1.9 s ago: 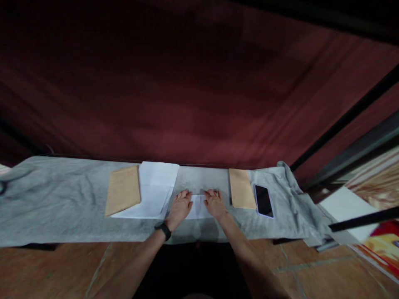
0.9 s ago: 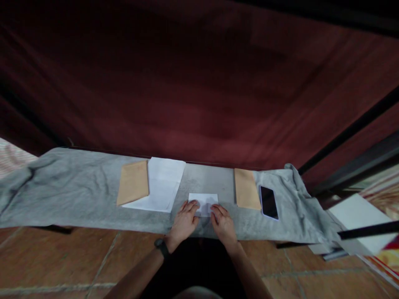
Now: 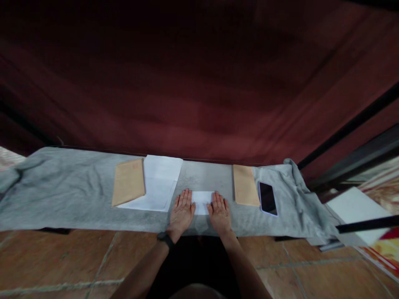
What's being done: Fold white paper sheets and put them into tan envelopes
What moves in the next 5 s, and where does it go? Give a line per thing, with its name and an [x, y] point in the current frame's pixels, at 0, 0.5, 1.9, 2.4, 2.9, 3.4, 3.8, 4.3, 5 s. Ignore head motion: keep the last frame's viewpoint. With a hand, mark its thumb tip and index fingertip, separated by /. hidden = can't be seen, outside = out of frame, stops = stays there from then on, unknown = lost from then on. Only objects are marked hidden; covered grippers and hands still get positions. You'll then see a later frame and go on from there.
tan envelope: [129, 182] [129, 182] hidden [159, 205] [187, 217] [193, 218] [199, 219] [195, 227] [173, 232]
right hand: [210, 206]/[213, 195] [215, 209]/[218, 197] [205, 217]/[207, 204] [196, 214]/[193, 206] [207, 230]/[202, 220] [216, 225]/[212, 218] [222, 220]/[222, 217] [228, 225]/[224, 219] [220, 209]/[216, 205]

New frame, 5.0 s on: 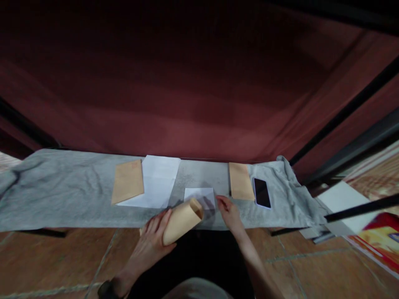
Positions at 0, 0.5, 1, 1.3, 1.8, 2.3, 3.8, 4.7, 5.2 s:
folded white paper: [201, 197] [197, 198] [200, 194] [196, 207] [202, 209] [205, 209] hidden hidden hidden
tan envelope: [173, 225] [152, 230] [153, 227] [156, 227] [160, 227] [168, 223] [198, 207] [196, 202] [196, 200]
left hand: [169, 240]/[170, 210] [150, 244]/[149, 218] [152, 243]/[151, 215] [154, 242]/[155, 214] [157, 241]/[161, 213] [164, 237]/[168, 209] [193, 217]/[206, 199] [199, 212]/[195, 209] [199, 213]/[194, 209]
right hand: [216, 202]/[213, 199] [208, 201]/[213, 194] [216, 195]/[216, 197] [213, 204]/[214, 206] [215, 203]/[215, 205] [213, 205]/[213, 206] [217, 210]/[214, 209] [214, 213]/[212, 206] [213, 212]/[212, 206]

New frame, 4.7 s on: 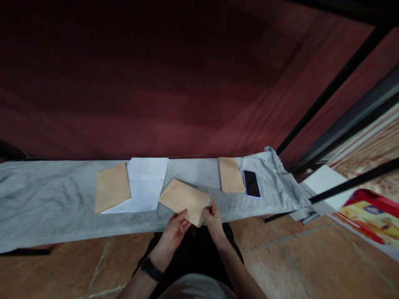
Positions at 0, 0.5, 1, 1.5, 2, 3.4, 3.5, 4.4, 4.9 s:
tan envelope: [185, 201] [185, 199] [189, 192] stops
left hand: [189, 211]/[186, 208] [189, 212]/[184, 208] [190, 208]/[187, 201] [179, 203]/[180, 189] [201, 181]/[202, 172] [190, 218]/[193, 209] [189, 218]/[193, 209] [183, 217]/[193, 211] [187, 214]/[191, 209]
right hand: [204, 210]/[201, 203] [203, 209]/[202, 203] [204, 208]/[204, 203] [205, 207]/[197, 202] [202, 207]/[197, 201] [199, 210]/[194, 206] stops

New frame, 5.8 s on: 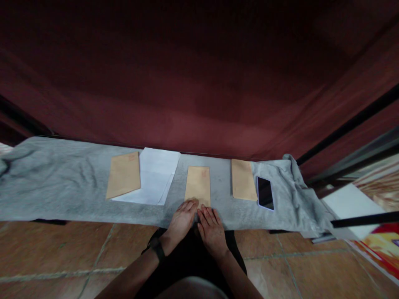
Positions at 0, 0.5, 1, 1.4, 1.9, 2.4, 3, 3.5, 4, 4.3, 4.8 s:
left hand: [194, 212]/[201, 204] [211, 188]/[212, 177] [210, 186]/[211, 176] [202, 205]/[207, 195] [194, 231]/[201, 211] [194, 232]/[199, 212] [193, 232]/[201, 211] [194, 233]/[201, 211] [194, 233]/[200, 212] [194, 233]/[198, 213] [193, 232]/[201, 210]
right hand: [201, 224]/[198, 211] [200, 223]/[197, 211] [201, 222]/[197, 211] [201, 223]/[197, 212] [203, 224]/[200, 210] [199, 212]/[197, 200] [202, 187]/[202, 177] [193, 188]/[192, 179] [197, 185]/[197, 177] [195, 204]/[194, 192] [203, 207]/[202, 194]

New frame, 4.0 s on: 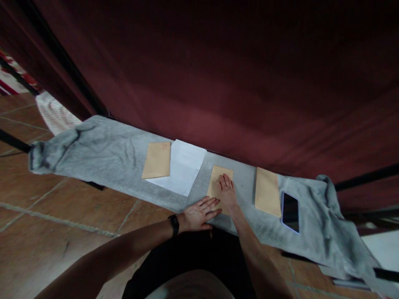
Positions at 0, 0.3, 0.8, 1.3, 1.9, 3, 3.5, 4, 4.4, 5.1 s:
left hand: [212, 230]/[220, 211] [212, 230]/[218, 212] [211, 228]/[222, 210] [211, 227]/[222, 210] [211, 228]/[221, 210] [232, 186]/[230, 175] [229, 188]/[227, 176] [223, 218]/[227, 203] [214, 222]/[223, 209] [212, 226]/[220, 209]
right hand: [220, 185]/[220, 176] [216, 202]/[216, 191] [223, 208]/[224, 195] [224, 208]/[223, 196] [220, 223]/[219, 209] [220, 220]/[220, 207] [221, 220]/[221, 208] [220, 220]/[221, 208] [225, 222]/[224, 210] [222, 225]/[223, 211]

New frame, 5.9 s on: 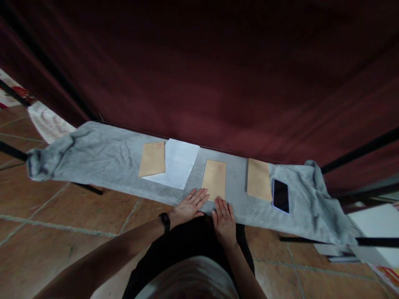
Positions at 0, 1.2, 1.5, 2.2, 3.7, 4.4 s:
tan envelope: [213, 180] [214, 181] [216, 179] [221, 181] stops
left hand: [203, 214]/[209, 197] [203, 196]/[203, 186] [210, 192]/[207, 181] unknown
right hand: [214, 213]/[215, 200] [219, 209]/[219, 199] [219, 204]/[219, 194] [223, 199]/[218, 203] [222, 210]/[221, 198] [227, 205]/[223, 196]

